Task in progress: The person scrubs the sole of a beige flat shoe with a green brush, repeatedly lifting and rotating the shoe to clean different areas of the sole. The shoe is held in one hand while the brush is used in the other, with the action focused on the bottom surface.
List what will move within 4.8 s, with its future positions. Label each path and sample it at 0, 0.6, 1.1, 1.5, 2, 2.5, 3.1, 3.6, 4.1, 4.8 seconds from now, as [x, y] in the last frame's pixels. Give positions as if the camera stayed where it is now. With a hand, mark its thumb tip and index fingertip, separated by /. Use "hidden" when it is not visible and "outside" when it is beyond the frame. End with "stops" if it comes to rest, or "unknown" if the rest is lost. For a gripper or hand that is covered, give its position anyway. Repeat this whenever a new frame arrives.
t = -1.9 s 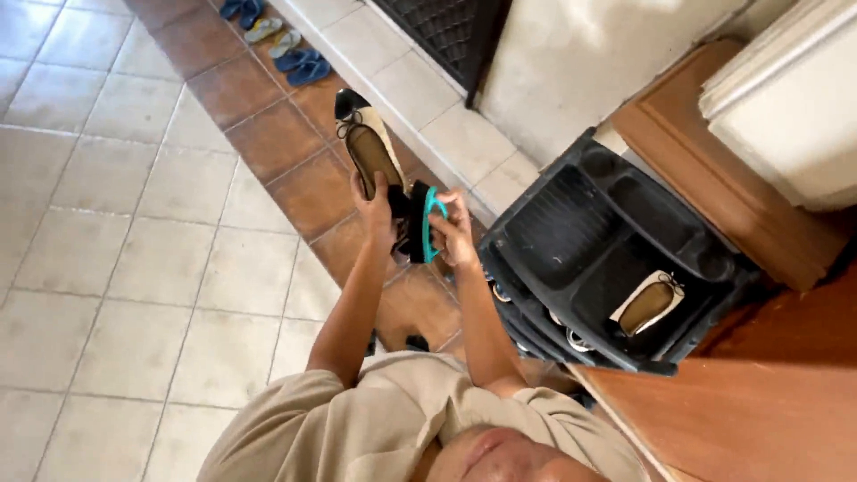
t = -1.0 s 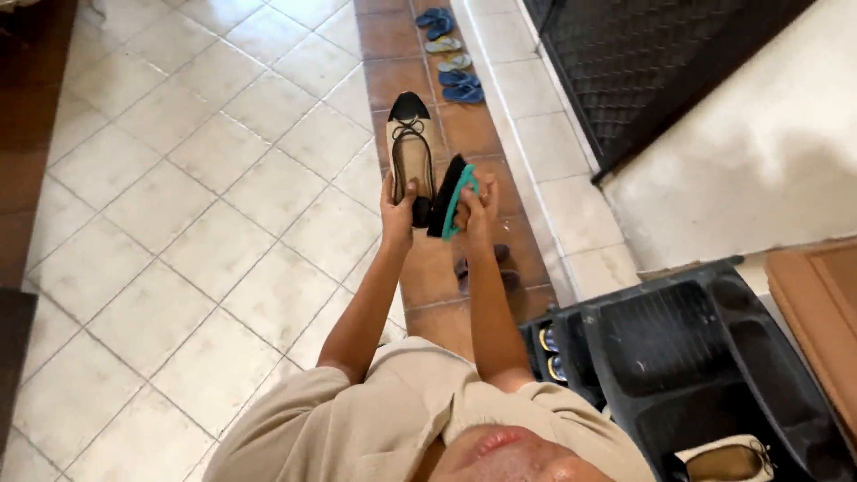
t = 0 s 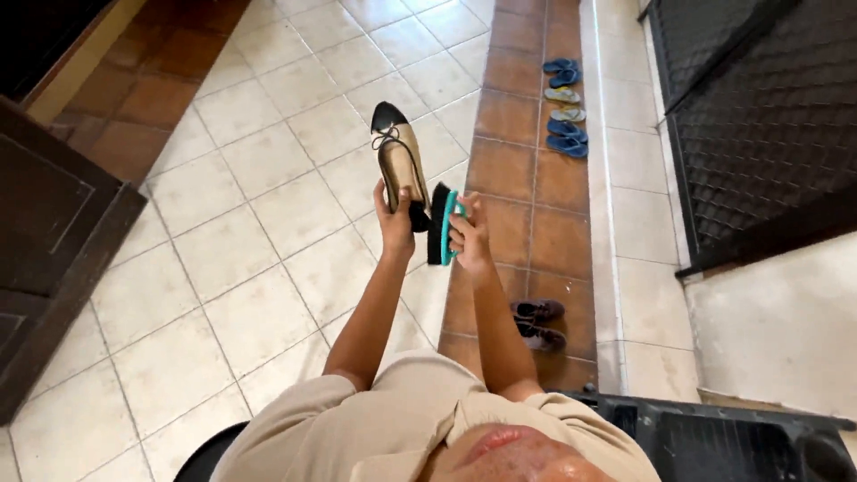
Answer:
beige flat shoe with black toe: [400, 163] [366, 157] [445, 174] [560, 218] [667, 320] [733, 435] outside outside outside outside
green scrub brush with black bristles: [443, 225] [427, 195] [479, 228] [562, 294] [614, 404] outside outside outside outside outside
left hand: [402, 186]/[379, 178] [394, 192]/[358, 165] [458, 207]/[429, 184] [567, 255]/[538, 212] [655, 330]/[648, 305] [723, 480]/[710, 414] outside outside outside outside
right hand: [449, 213]/[462, 200] [434, 188]/[450, 177] [490, 224]/[506, 218] [581, 295]/[601, 297] [619, 403]/[646, 413] outside outside outside outside outside

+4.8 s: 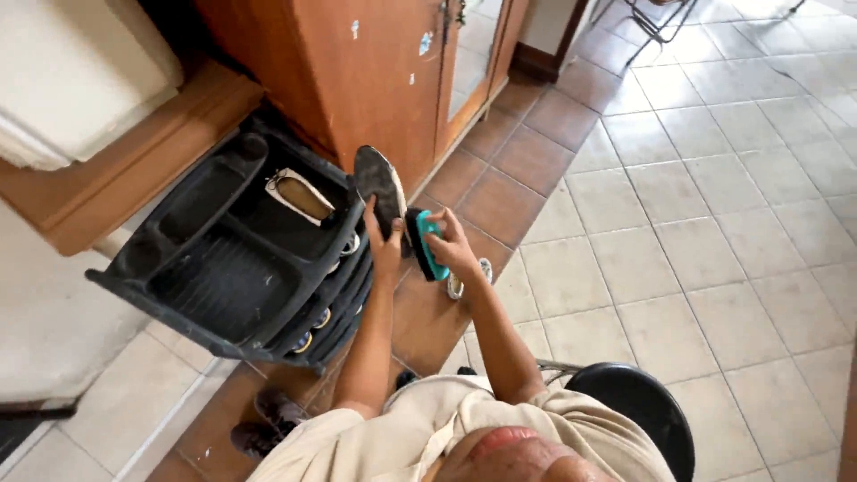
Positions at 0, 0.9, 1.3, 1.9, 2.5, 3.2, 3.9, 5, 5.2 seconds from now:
beige flat shoe with black toe: [382, 194] [494, 159] [545, 169] [576, 178] [544, 183] [527, 191] [497, 195] [380, 213] [341, 231]
green scrub brush with black bristles: [427, 244] [531, 222] [575, 222] [581, 244] [602, 226] [574, 234] [544, 249] [420, 250] [385, 236]
left hand: [401, 215]/[374, 192] [514, 168]/[484, 156] [540, 184]/[542, 173] [572, 199]/[569, 182] [554, 199]/[524, 187] [535, 212]/[502, 198] [510, 214]/[473, 204] [390, 228]/[364, 218] [350, 253]/[318, 235]
right hand: [425, 236]/[429, 217] [539, 216]/[557, 209] [591, 220]/[606, 214] [596, 238]/[612, 228] [618, 225]/[637, 222] [588, 228]/[604, 223] [552, 238]/[563, 230] [422, 237]/[431, 222] [385, 227]/[394, 214]

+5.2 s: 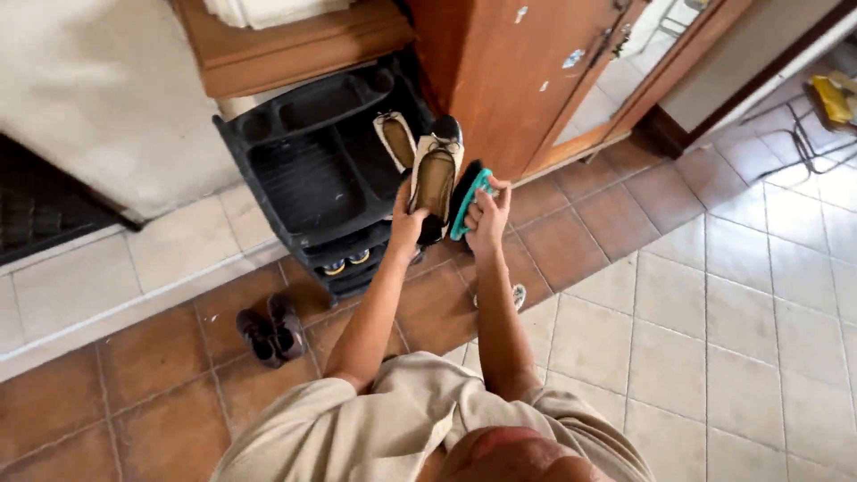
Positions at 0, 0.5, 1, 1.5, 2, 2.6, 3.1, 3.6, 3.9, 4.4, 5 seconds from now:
beige flat shoe with black toe: [435, 178] [356, 176] [359, 159] [341, 155] [314, 187] [246, 274] [231, 348] [199, 413] [198, 452] [195, 460] [184, 422]
green scrub brush with black bristles: [469, 201] [403, 231] [416, 210] [413, 186] [396, 222] [318, 271] [285, 334] [223, 383] [228, 421] [189, 431] [251, 403]
left hand: [433, 200]/[414, 173] [370, 198]/[339, 181] [335, 174]/[340, 164] [367, 157]/[322, 167] [357, 197]/[310, 202] [282, 282]/[259, 287] [260, 347]/[220, 359] [232, 421]/[181, 429] [236, 442]/[185, 468] [231, 470]/[185, 475] [217, 435]/[167, 438]
right hand: [473, 194]/[486, 186] [402, 221]/[413, 208] [416, 200]/[428, 189] [416, 177]/[424, 168] [389, 217]/[389, 203] [312, 262]/[307, 247] [266, 324]/[255, 308] [206, 371]/[195, 356] [199, 418]/[188, 405] [170, 415]/[165, 400] [223, 399]/[211, 386]

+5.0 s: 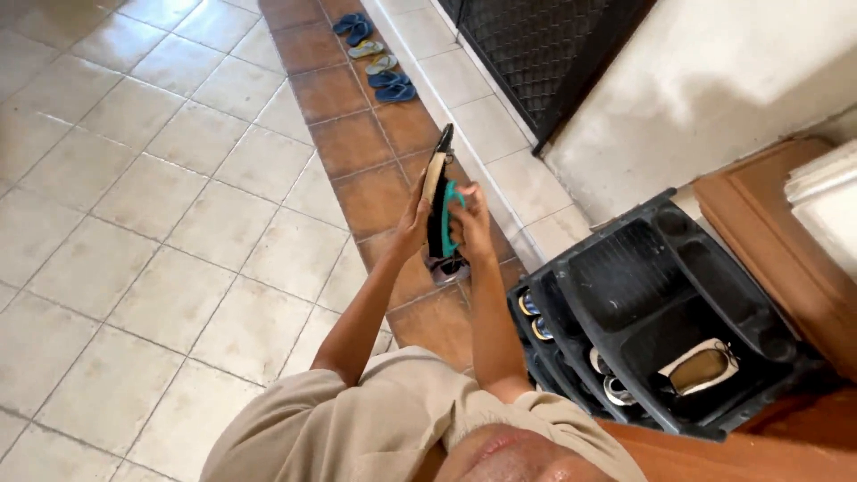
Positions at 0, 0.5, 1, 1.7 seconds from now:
beige flat shoe with black toe: [435, 177] [464, 165] [537, 200] [635, 261]
green scrub brush with black bristles: [445, 218] [491, 239] [578, 266] [632, 352]
left hand: [424, 198]/[426, 169] [474, 166]/[453, 158] [541, 211]/[514, 198] [620, 273]/[623, 253]
right hand: [449, 199]/[460, 190] [499, 232]/[512, 226] [591, 266]/[610, 267] [650, 348]/[661, 357]

